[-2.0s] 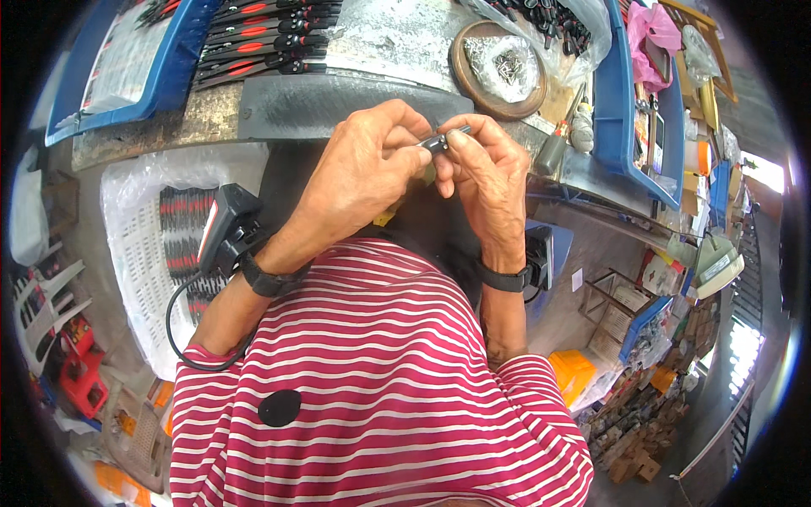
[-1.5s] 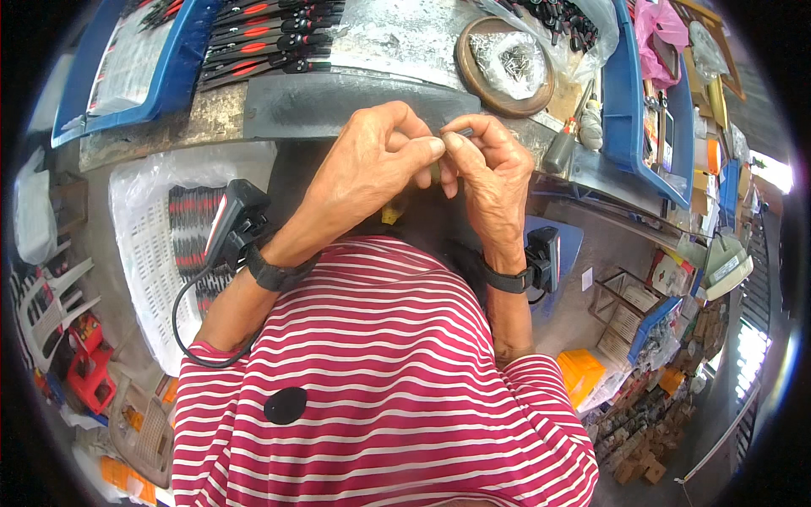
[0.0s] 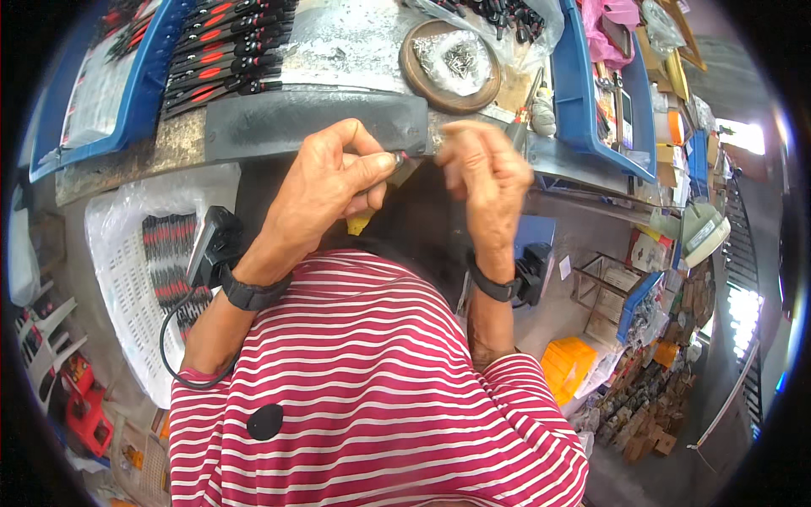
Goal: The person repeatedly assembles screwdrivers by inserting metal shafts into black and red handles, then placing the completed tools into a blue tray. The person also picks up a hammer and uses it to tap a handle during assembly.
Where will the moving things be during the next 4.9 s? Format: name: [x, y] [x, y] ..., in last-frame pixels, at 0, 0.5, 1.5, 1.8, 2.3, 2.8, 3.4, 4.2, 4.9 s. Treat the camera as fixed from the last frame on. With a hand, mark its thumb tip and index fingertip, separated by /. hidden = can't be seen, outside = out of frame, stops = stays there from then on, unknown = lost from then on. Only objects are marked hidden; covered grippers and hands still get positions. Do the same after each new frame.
black and red tool assembly: [395, 160] [354, 140] [357, 144] [360, 141] [361, 140] [361, 139] [360, 140] [378, 159] [390, 154]
long screwdriver with dark handle: [522, 114] [525, 108] [417, 116] [510, 101] [487, 87] [450, 80] [447, 90] [544, 113] [507, 118]
left hand: [397, 154]/[383, 163] [349, 151]/[349, 138] [354, 155]/[349, 129] [354, 157]/[349, 129] [354, 155]/[346, 126] [354, 154]/[345, 124] [357, 154]/[346, 122] [375, 157]/[383, 138] [385, 154]/[389, 147]
right hand: [458, 139]/[448, 136] [519, 120]/[537, 110] [371, 124]/[390, 102] [455, 91]/[476, 72] [418, 86]/[437, 60] [378, 91]/[403, 64] [397, 103]/[415, 87] [524, 118]/[533, 125] [468, 141]/[473, 114]

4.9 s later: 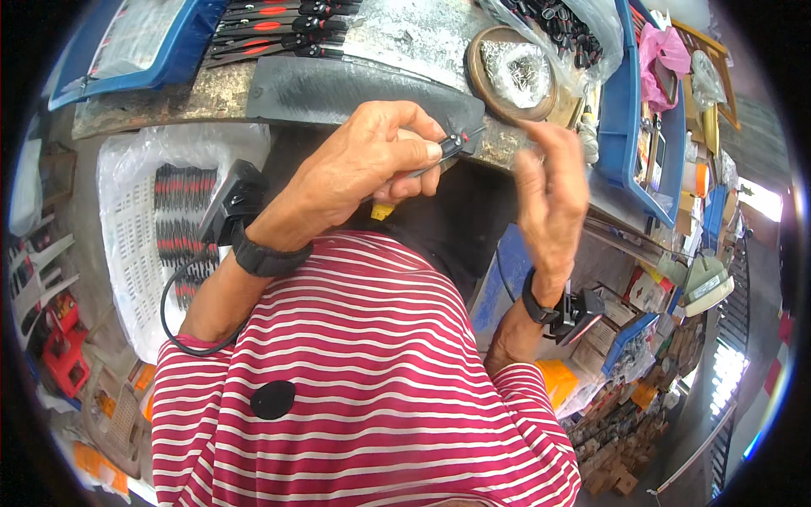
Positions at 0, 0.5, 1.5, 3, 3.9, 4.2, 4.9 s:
black and red tool assembly: [444, 150] [442, 165] [430, 164] [429, 172] [427, 166] [427, 135] outside
left hand: [440, 149]/[442, 142] [426, 178]/[429, 156] [418, 180]/[420, 158] [422, 178]/[417, 160] [419, 175]/[418, 150] [416, 154]/[426, 108] outside
right hand: [519, 153]/[529, 128] [449, 177]/[458, 151] [445, 174]/[438, 165] [441, 159]/[439, 178] [442, 154]/[432, 166] [444, 142]/[440, 117] [424, 12]/outside

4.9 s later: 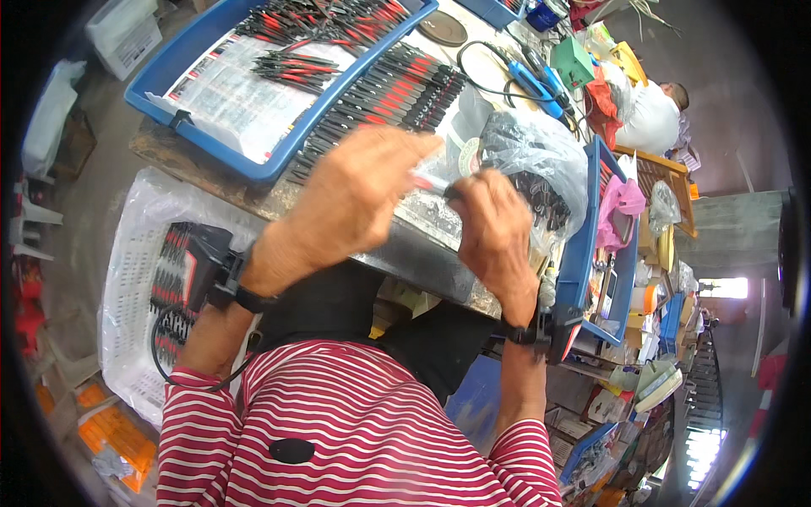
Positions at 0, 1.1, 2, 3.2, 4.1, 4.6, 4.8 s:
black and red tool assembly: [428, 184] [417, 64] [403, 54] hidden hidden hidden hidden
black and red handle piece: hidden hidden [314, 73] [294, 57] [372, 242] [406, 270] [437, 292]
black and red handle piece: hidden hidden hidden hidden hidden [619, 270] [594, 283]
left hand: [405, 177]/[440, 143] [263, 94]/[269, 82] [291, 67]/[304, 65] [282, 52]/[281, 49] [384, 230]/[378, 198] [415, 262]/[408, 240] [443, 289]/[436, 270]
right hand: [459, 203]/[460, 190] [439, 93]/[443, 87] [460, 156]/[462, 151] [598, 284]/[595, 281] [585, 279]/[588, 276] [614, 275]/[624, 269] [561, 316]/[574, 297]

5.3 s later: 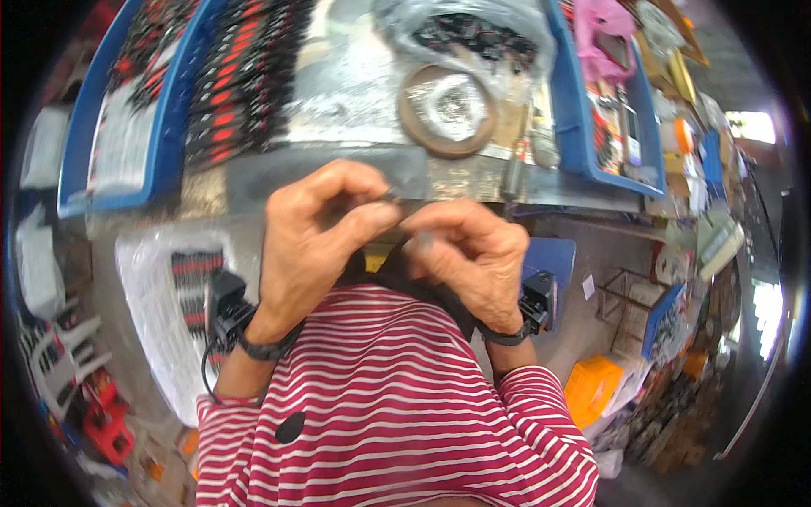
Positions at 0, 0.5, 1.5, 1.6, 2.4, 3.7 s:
black and red handle piece: [388, 203] [353, 205] [363, 218] [363, 218] [413, 165] [357, 188]
black and red handle piece: [422, 241] [378, 199] [370, 220] [370, 220] [418, 164] [365, 189]
left hand: [387, 208]/[382, 200] [356, 173]/[355, 168] [365, 180]/[365, 189] [368, 184]/[367, 193] [418, 180]/[415, 173] [373, 191]/[368, 173]
right hand: [414, 247]/[407, 225] [368, 204]/[385, 167] [384, 189]/[378, 162] [389, 185]/[380, 162] [429, 154]/[425, 148] [447, 147]/[452, 124]

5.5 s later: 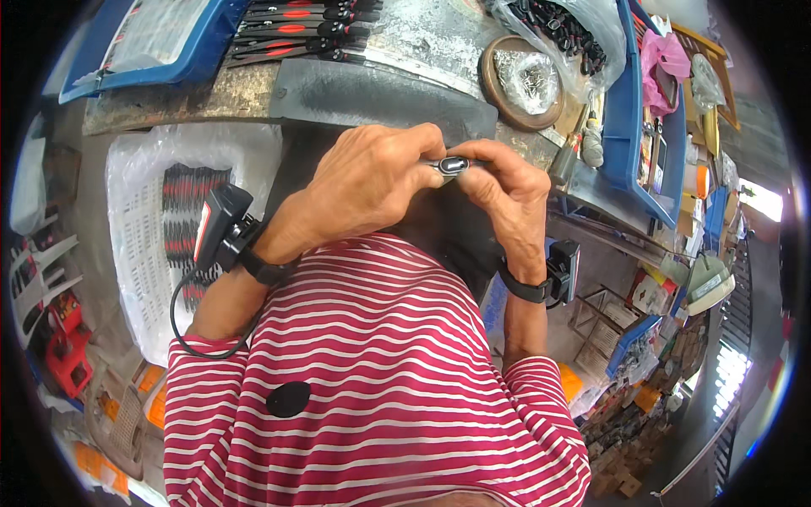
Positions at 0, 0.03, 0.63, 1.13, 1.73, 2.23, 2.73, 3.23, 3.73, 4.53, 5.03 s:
black and red handle piece: [431, 165] [431, 167] [421, 176] [414, 183] [425, 204] [431, 181] [446, 136] [445, 137] [446, 132] [448, 117] [445, 121]
black and red handle piece: [431, 167] [431, 170] [422, 179] [414, 185] hidden hidden [447, 139] [446, 140] [447, 134] [449, 119] [446, 123]
small black connector with shaft: [455, 165] [453, 167] [442, 177] [435, 186] [435, 205] [443, 183] [478, 139] [481, 136] [479, 127] [470, 108] [467, 111]
left hand: [433, 173]/[431, 157] [432, 175]/[429, 160] [422, 186]/[419, 167] [413, 197]/[417, 175] [424, 216]/[418, 196] [424, 190]/[428, 172] [451, 149]/[453, 128] [458, 150]/[457, 136] [445, 141]/[453, 128] [454, 120]/[451, 111] [448, 124]/[448, 113]
right hand: [460, 165]/[455, 155] [453, 174]/[452, 158] [432, 184]/[443, 168] [440, 193]/[439, 182] [434, 209]/[439, 199] [440, 188]/[444, 173] [550, 102]/[549, 97] [533, 87]/[532, 89] [529, 88]/[530, 88] [528, 106]/[524, 100] [476, 123]/[483, 114]

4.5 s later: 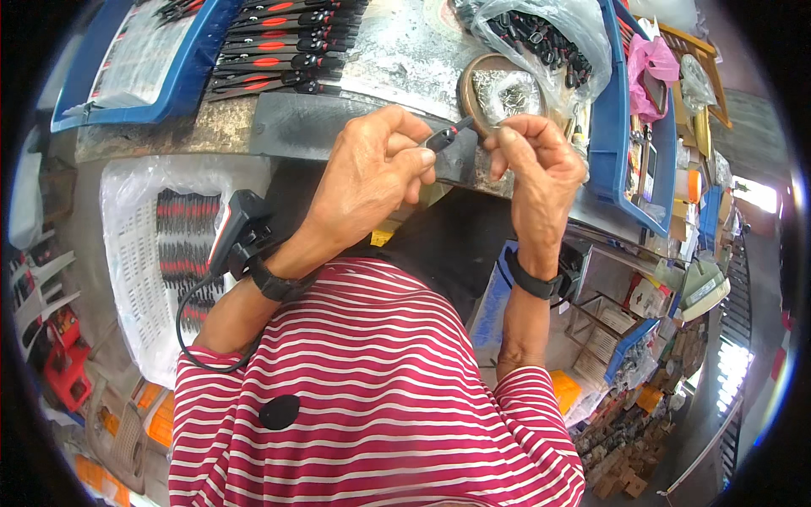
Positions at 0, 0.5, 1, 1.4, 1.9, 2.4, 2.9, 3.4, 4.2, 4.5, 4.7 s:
black and red handle piece: [424, 146] [422, 149] [420, 156] [423, 165] [416, 184] [409, 210] [408, 212] [404, 196] [388, 201] stops
black and red handle piece: [426, 148] [424, 152] [421, 157] [424, 167] [417, 186] [410, 212] [408, 214] [405, 198] [389, 205] stops
small black connector with shaft: [447, 136] [445, 139] [440, 146] [445, 157] [438, 181] [431, 208] [426, 211] [424, 190] stops
left hand: [431, 150]/[429, 139] [426, 152]/[425, 141] [420, 161]/[419, 143] [423, 171]/[423, 157] [420, 191]/[422, 186] [405, 215]/[411, 219] [407, 218]/[407, 224] [415, 200]/[418, 198] [418, 177]/[406, 195] stops
right hand: [507, 130]/[503, 123] [454, 150]/[461, 141] [450, 157]/[454, 153] [443, 164]/[452, 142] [433, 188]/[438, 167] [427, 223]/[437, 192] [422, 223]/[430, 197] [420, 191]/[428, 178] [417, 192]/[423, 175] [413, 194]/[419, 176] [415, 196]/[418, 182]

